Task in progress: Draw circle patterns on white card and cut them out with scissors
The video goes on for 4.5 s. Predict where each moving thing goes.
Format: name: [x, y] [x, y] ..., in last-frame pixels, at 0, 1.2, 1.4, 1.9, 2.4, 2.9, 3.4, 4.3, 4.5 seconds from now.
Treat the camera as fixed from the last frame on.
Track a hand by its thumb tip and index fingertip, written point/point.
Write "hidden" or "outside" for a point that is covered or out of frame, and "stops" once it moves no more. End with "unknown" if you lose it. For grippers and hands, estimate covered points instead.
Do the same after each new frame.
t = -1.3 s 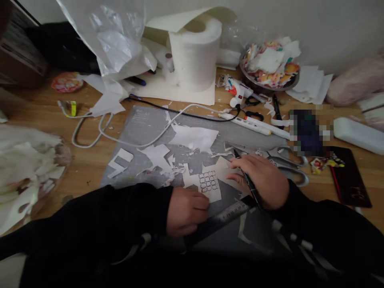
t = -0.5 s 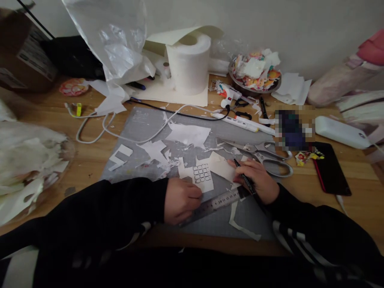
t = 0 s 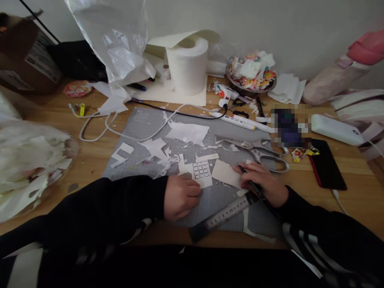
black marker pen: [251, 183] [224, 161] [232, 154] [226, 157] [221, 166] [232, 163] [262, 165] [240, 182] [240, 181]
black pen cap: hidden [196, 162] [197, 161] [199, 164] [204, 176] [214, 176] [259, 186] [240, 206] [242, 205]
steel ruler: [223, 215] [228, 221] [228, 221] [228, 221] [228, 221] [228, 221] [239, 216] [214, 204] [217, 196]
left hand: [193, 207]/[188, 210] [186, 163]/[192, 162] [187, 163]/[192, 161] [190, 165]/[194, 162] [199, 180]/[198, 181] [208, 192]/[209, 180] [224, 246]/[230, 230] [200, 259]/[221, 261] [224, 276]/[224, 226]
right hand: [240, 180]/[239, 184] [235, 160]/[230, 149] [242, 153]/[238, 145] [238, 154]/[235, 146] [229, 161]/[223, 159] [240, 159]/[230, 157] [252, 153]/[257, 152] [230, 176]/[234, 172] [229, 181]/[233, 174]

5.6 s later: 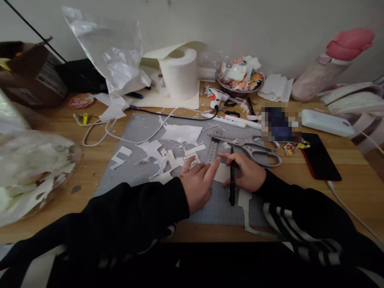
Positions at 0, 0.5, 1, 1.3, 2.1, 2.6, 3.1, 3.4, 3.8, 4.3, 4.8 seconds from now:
black marker pen: [232, 174] [232, 176] [230, 187] [231, 187] [234, 177] [236, 180] [236, 181] [236, 184] stops
black pen cap: [232, 196] [232, 197] [234, 210] [234, 209] [249, 176] [251, 177] hidden hidden hidden hidden hidden
steel ruler: [212, 162] [208, 174] [210, 157] [207, 155] stops
blank white card with a thin tail: [227, 176] [226, 175] [225, 185] [225, 186] [229, 185] stops
left hand: [209, 190]/[218, 162] [206, 203]/[215, 156] [209, 197]/[214, 153] [209, 191]/[209, 150] [205, 188]/[209, 155] [204, 181]/[209, 154] [206, 183]/[209, 154] stops
right hand: [222, 184]/[228, 168] [223, 185]/[228, 168] [223, 193]/[223, 182] [223, 192]/[223, 182] [225, 183]/[213, 182] [219, 182]/[218, 183] [217, 182]/[218, 185] stops

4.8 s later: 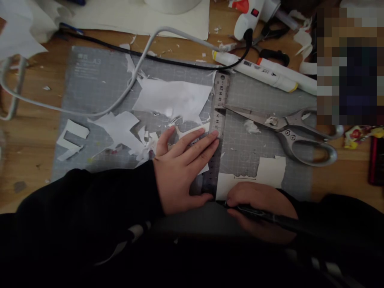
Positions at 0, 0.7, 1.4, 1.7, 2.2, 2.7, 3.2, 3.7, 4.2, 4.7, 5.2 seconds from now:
black marker pen: [264, 215] [269, 205] [277, 208] [345, 194] [265, 199] [260, 189] [263, 177] [268, 200] [241, 204] [248, 195] [268, 187]
black pen cap: hidden [316, 213] [329, 217] outside [275, 241] [258, 221] [253, 204] [285, 234] [233, 233] [248, 228] [263, 228]
white card with drawn circles: [192, 132] [183, 160] [187, 181] [187, 183] [186, 188] [186, 188] [186, 188] [186, 188] [186, 188] [186, 188] [190, 198]
blank white card with a thin tail: [242, 182] [242, 182] [242, 182] [242, 182] [238, 189] [237, 186] [240, 178] [241, 176] [239, 172] [235, 180] [239, 214]
left hand: [211, 190]/[220, 144] [190, 187]/[183, 131] [194, 217]/[192, 161] [196, 217]/[194, 162] [196, 217]/[189, 165] [198, 214]/[191, 161] [199, 213]/[191, 162] [198, 211]/[191, 164] [200, 217]/[191, 163] [201, 215]/[191, 163] [201, 210]/[197, 179]
right hand: [229, 205]/[230, 209] [237, 201]/[234, 205] [235, 204]/[234, 207] [287, 183]/[283, 186] [239, 210]/[241, 184] [237, 191]/[247, 180] [235, 181]/[253, 168] [251, 203]/[251, 199] [224, 198]/[233, 188] [229, 199]/[234, 186] [237, 181]/[244, 174]

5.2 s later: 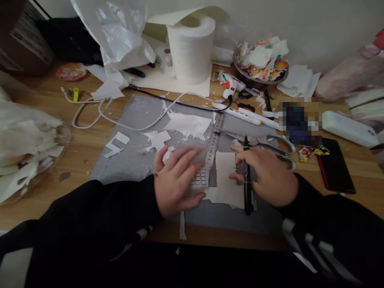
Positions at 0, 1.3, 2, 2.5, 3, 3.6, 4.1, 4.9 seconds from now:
black marker pen: [247, 174] [221, 159] [241, 165] [235, 172] [232, 170] [232, 178] [241, 177] [246, 176]
black pen cap: [248, 202] [242, 172] [238, 190] [232, 193] [225, 191] [231, 202] [239, 201] [248, 202]
steel ruler: [214, 146] [218, 158] [218, 160] [217, 155] [217, 153] [215, 153] [214, 151] [211, 149]
white card with drawn circles: [199, 179] [197, 182] [198, 182] [199, 183] [200, 182] [195, 172] [192, 168] [192, 168]
left hand: [205, 190]/[203, 168] [205, 206]/[199, 156] [204, 210]/[202, 157] [204, 211]/[206, 165] [203, 195]/[205, 165] [197, 182]/[202, 160] [205, 198]/[213, 197] [215, 205]/[220, 194]
right hand: [229, 171]/[233, 167] [217, 153]/[210, 161] [229, 160]/[233, 160] [221, 170]/[230, 169] [218, 182]/[228, 168] [217, 189]/[226, 176] [226, 179]/[234, 174] [232, 169]/[228, 159]

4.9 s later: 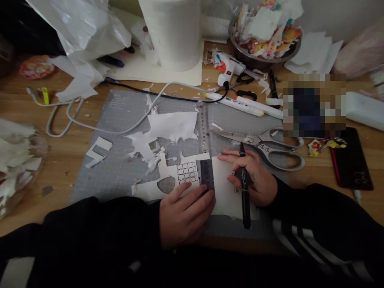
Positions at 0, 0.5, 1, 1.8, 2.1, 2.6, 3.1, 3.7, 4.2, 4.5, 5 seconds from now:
black marker pen: [244, 183] [250, 195] [251, 197] [232, 196] [230, 195] [229, 194] [226, 193] [226, 193] [231, 191] [240, 189] [236, 185]
black pen cap: [247, 215] [274, 213] [275, 208] [243, 225] [241, 224] [237, 224] [233, 222] [233, 221] [240, 222] [249, 221] [245, 213]
steel ruler: [205, 150] [204, 149] [204, 148] [204, 150] [204, 150] [204, 150] [204, 150] [204, 150] [204, 150] [205, 144] [202, 143]
white card with drawn circles: [183, 174] [183, 174] [183, 174] [187, 180] [187, 184] [189, 185] [189, 185] [189, 184] [180, 171] [175, 158] [175, 158]
blank white card with a thin tail: [229, 190] [229, 190] [229, 190] [223, 187] [222, 189] [221, 187] [219, 187] [219, 187] [222, 186] [226, 187] [223, 185]
left hand: [209, 216]/[216, 202] [206, 215]/[217, 207] [207, 214]/[218, 197] [194, 194]/[194, 161] [196, 202]/[195, 164] [198, 201]/[196, 165] [199, 201]/[195, 167] [199, 200]/[195, 164] [178, 176]/[193, 158] [220, 197]/[215, 157] [212, 193]/[214, 158]
right hand: [228, 174]/[223, 163] [234, 193]/[221, 186] [234, 195]/[226, 195] [213, 197]/[213, 184] [212, 196]/[213, 182] [212, 191]/[212, 181] [211, 187]/[210, 177] [211, 187]/[209, 177] [218, 185]/[214, 178] [227, 181]/[221, 175] [218, 190]/[217, 171]

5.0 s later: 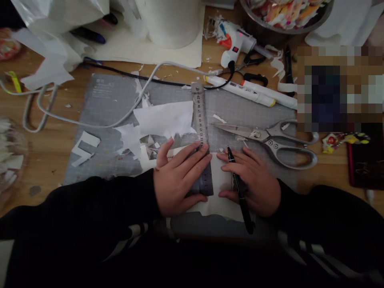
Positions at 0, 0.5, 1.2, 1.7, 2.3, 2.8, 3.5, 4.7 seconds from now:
black marker pen: [239, 187] [237, 186] [238, 184] [239, 185] [252, 193] [251, 192] [253, 191] [251, 186]
black pen cap: [248, 220] [247, 217] [250, 215] [249, 215] [281, 214] [280, 214] [285, 203] [281, 198]
left hand: [211, 196]/[215, 157] [208, 195]/[211, 165] [212, 201]/[209, 157] [212, 194]/[208, 156] [211, 191]/[207, 154] [206, 197]/[206, 154] [216, 199]/[210, 154] [208, 190]/[209, 153]
right hand: [218, 192]/[219, 171] [219, 191]/[219, 173] [218, 190]/[219, 170] [220, 189]/[219, 171] [230, 188]/[232, 185] [230, 186]/[228, 181] [231, 185]/[226, 183] [228, 183]/[223, 178]

